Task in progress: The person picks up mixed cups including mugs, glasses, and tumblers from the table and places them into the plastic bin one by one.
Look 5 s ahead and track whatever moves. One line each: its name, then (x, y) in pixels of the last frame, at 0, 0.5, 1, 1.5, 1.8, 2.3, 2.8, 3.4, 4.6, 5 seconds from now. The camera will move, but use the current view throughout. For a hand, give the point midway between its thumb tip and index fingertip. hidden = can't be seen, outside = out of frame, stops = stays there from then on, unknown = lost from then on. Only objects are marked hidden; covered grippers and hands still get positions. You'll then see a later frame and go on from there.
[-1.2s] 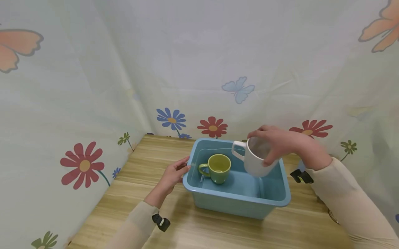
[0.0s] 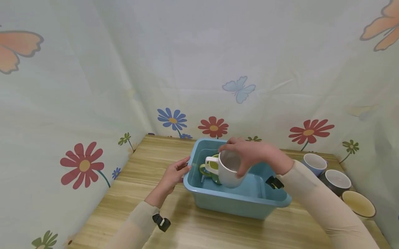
white mug: (231, 167) (225, 173) (222, 176) (219, 178) (218, 178) (216, 180) (214, 181) stops
right hand: (223, 164) (217, 170) (214, 174) (212, 176) (211, 177) (209, 179) (208, 181) (207, 183) stops

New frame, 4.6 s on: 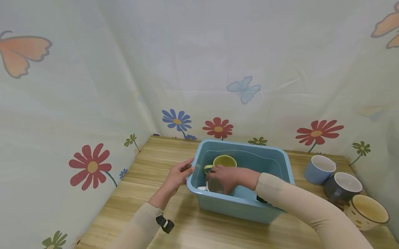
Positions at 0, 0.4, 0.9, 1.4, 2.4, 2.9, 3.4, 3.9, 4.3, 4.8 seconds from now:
right hand: (210, 187) (211, 188) (211, 188) (212, 189) (215, 184) (226, 166) (256, 157) (283, 158) (292, 161) (296, 162)

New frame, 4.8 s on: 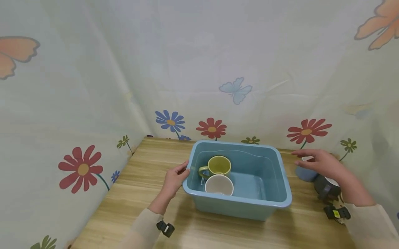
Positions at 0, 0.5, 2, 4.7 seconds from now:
right hand: (287, 159) (299, 156) (316, 154) (302, 160)

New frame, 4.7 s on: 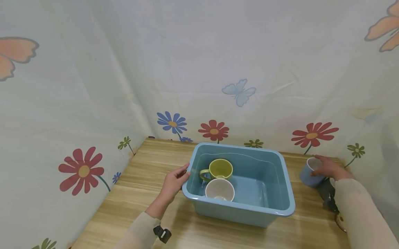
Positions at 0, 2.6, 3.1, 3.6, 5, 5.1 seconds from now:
light blue mug with white interior: (312, 172) hidden (316, 157) hidden (293, 156) (292, 157)

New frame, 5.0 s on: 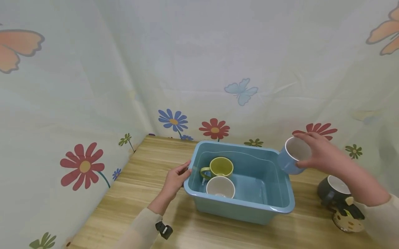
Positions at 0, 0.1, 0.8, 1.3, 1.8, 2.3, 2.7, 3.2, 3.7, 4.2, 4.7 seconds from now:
light blue mug with white interior: (294, 156) (292, 156) (278, 159) (268, 162) (257, 166) (250, 169) (247, 172) (245, 173) (244, 175) (242, 178) (242, 181)
right hand: (288, 150) (286, 150) (271, 154) (260, 157) (248, 161) (242, 165) (240, 167) (238, 167) (236, 170) (236, 172) (235, 174)

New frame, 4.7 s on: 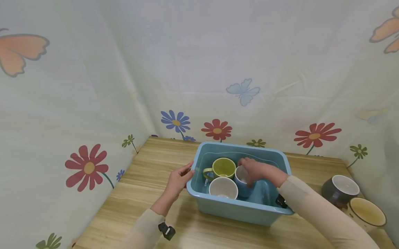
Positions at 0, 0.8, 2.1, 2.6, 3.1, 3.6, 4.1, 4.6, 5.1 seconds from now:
right hand: (238, 175) (236, 178) (236, 180) (235, 174) (235, 169) (236, 168) (236, 162) (246, 159) (260, 160)

